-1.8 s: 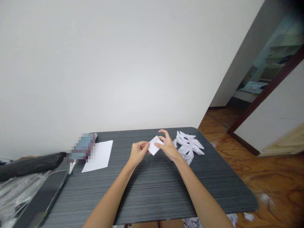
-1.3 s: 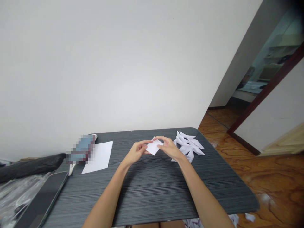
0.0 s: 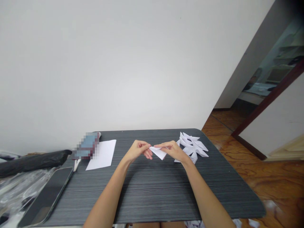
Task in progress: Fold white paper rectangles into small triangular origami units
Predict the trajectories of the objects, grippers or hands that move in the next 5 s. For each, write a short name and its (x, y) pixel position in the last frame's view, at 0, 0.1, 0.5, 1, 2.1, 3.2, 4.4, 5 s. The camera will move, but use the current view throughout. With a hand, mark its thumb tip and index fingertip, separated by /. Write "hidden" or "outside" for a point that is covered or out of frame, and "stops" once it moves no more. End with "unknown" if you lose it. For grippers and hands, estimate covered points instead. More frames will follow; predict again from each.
folded white paper: (159, 153) (159, 153) (160, 153) (160, 153) (154, 147) (154, 148) (156, 153) (154, 150)
left hand: (152, 145)/(152, 152) (152, 145)/(152, 151) (155, 147)/(153, 155) (155, 149)/(155, 154) (150, 143)/(152, 141) (152, 143)/(150, 143) (156, 158)/(157, 155) (151, 154)/(154, 154)
right hand: (160, 149)/(154, 147) (160, 149)/(155, 149) (161, 150)/(155, 152) (158, 149)/(156, 150) (155, 145)/(155, 144) (153, 147)/(152, 147) (157, 158)/(155, 155) (156, 153)/(152, 154)

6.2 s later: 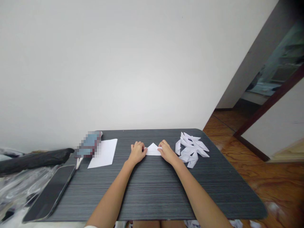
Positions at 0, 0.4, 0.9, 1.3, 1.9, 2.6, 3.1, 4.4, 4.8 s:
folded white paper: (153, 150) (153, 149) (154, 151) (152, 150) (152, 150) (152, 150) (152, 148) (152, 146) (150, 143)
left hand: (146, 148)/(144, 150) (149, 153)/(153, 154) (149, 150)/(147, 148) (148, 149)/(148, 148) (148, 150)/(148, 153) (148, 156)/(151, 156) (144, 151)/(145, 154) (145, 145)/(147, 146) (146, 145)/(149, 144)
right hand: (159, 149)/(158, 148) (159, 154)/(153, 152) (156, 151)/(159, 150) (157, 147)/(157, 147) (157, 149)/(156, 153) (157, 156)/(153, 155) (154, 150)/(156, 146) (157, 147)/(153, 143) (158, 146)/(154, 145)

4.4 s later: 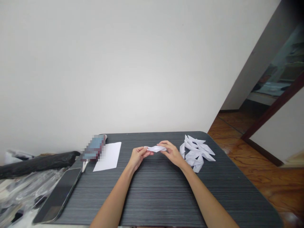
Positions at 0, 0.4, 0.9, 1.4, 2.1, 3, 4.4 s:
folded white paper: (156, 149) (154, 146) (156, 151) (155, 152) (157, 156) (155, 151) (156, 145)
left hand: (149, 148)/(151, 149) (149, 149)/(153, 147) (151, 151)/(152, 148) (149, 151)/(151, 150) (151, 152)/(151, 151) (148, 153)/(150, 155) (155, 149)/(155, 150)
right hand: (161, 151)/(157, 147) (162, 149)/(158, 149) (162, 151)/(158, 152) (163, 151)/(159, 147) (163, 153)/(162, 152) (163, 151)/(162, 153) (155, 147)/(155, 152)

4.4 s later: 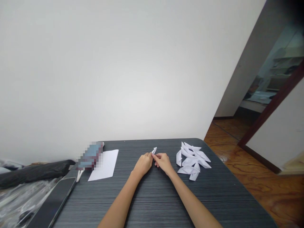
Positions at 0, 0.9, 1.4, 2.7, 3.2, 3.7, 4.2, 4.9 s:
left hand: (153, 156)/(153, 157) (150, 153)/(151, 154) (155, 156)/(153, 150) (155, 158)/(152, 149) (153, 161)/(154, 154) (152, 158)/(154, 155) stops
right hand: (153, 154)/(153, 160) (158, 155)/(153, 152) (158, 155)/(153, 151) (156, 160)/(156, 158) (157, 159)/(158, 155) (159, 158)/(157, 154) (159, 157)/(160, 157) (159, 157)/(161, 156)

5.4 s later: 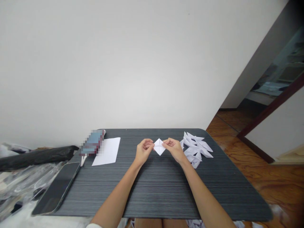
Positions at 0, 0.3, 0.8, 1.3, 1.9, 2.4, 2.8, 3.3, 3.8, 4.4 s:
left hand: (155, 145)/(154, 143) (157, 147)/(157, 145) (155, 146)/(156, 145) (153, 145)/(155, 145) (156, 147)/(157, 147) (154, 146)/(157, 146) (153, 148)/(158, 144) (155, 147)/(157, 152) (154, 145)/(157, 142) (154, 146)/(155, 148)
right hand: (163, 144)/(166, 146) (162, 144)/(165, 146) (162, 146)/(166, 148) (162, 145)/(163, 145) (161, 147)/(159, 145) (162, 149)/(158, 146) (167, 147)/(161, 137) (163, 146)/(162, 152) (163, 145)/(159, 143) (164, 146)/(161, 147)

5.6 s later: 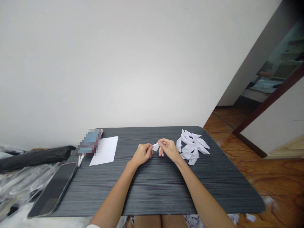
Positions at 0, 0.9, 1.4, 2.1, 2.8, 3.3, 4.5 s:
folded white paper: (156, 148) (157, 145) (156, 144) (153, 144) (154, 146) (156, 149) (155, 154)
left hand: (153, 147)/(154, 153) (157, 149)/(158, 144) (155, 148)/(156, 141) (151, 143)/(152, 144) (159, 150)/(158, 154) (158, 148)/(159, 155) (153, 145)/(156, 152)
right hand: (158, 143)/(157, 144) (156, 145)/(157, 141) (156, 146)/(152, 138) (157, 146)/(153, 143) (155, 146)/(154, 146) (156, 144)/(156, 148) (156, 145)/(152, 147)

